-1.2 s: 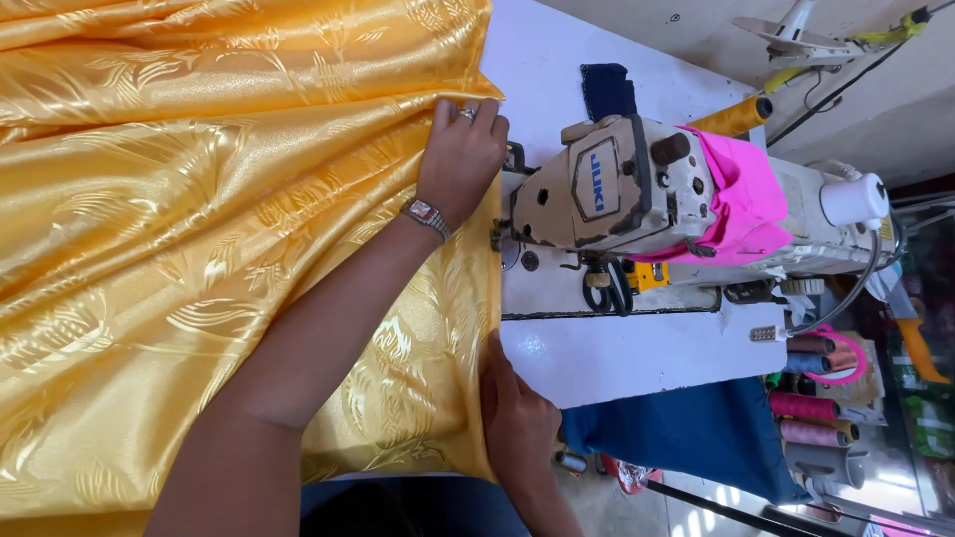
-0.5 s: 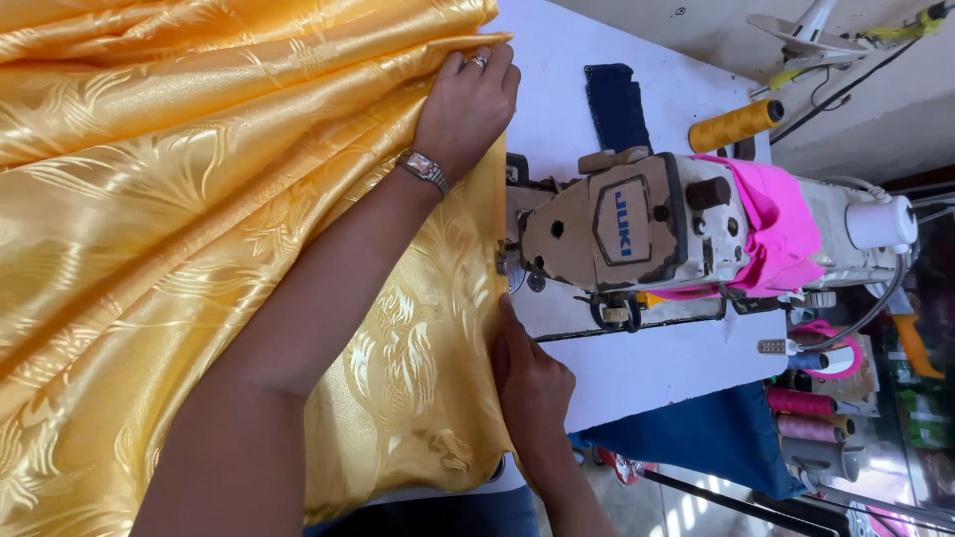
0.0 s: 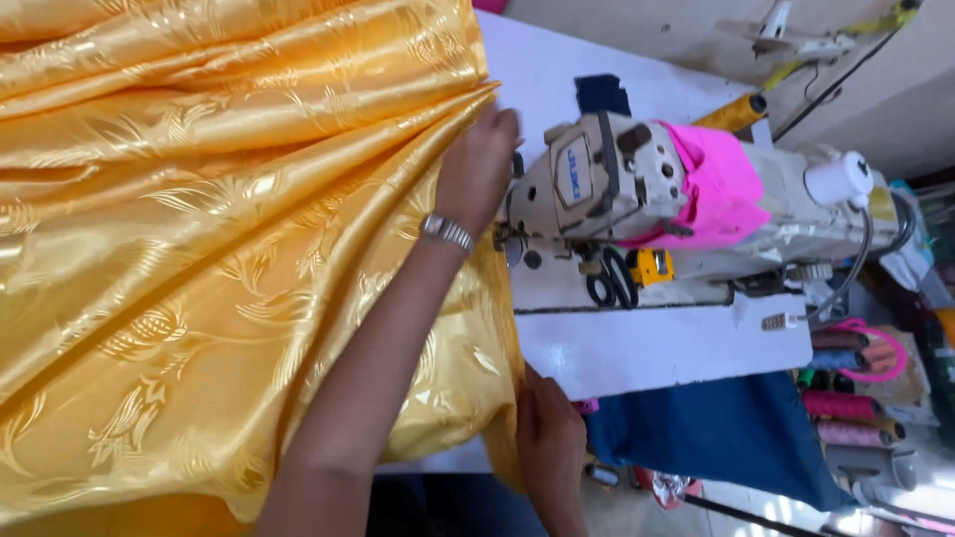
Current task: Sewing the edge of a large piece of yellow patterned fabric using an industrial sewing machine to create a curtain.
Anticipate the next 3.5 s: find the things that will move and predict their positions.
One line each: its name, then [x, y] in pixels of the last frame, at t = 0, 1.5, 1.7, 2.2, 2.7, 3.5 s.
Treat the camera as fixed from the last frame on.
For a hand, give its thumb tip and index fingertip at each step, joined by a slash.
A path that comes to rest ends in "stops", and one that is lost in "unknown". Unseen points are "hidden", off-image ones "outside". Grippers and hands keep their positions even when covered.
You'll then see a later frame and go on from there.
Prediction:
yellow patterned satin fabric: [239, 254] [300, 224] [299, 210] [272, 256] [284, 261] [297, 234]
left hand: [510, 138]/[510, 134] [499, 129]/[498, 129] [513, 130]/[500, 111] [488, 178]/[503, 164] [505, 213]/[492, 218] [491, 161]/[487, 163]
right hand: [527, 393]/[522, 362] [511, 350]/[517, 311] [510, 339]/[516, 300] [517, 394]/[519, 371] [533, 405]/[524, 387] [524, 374]/[516, 350]

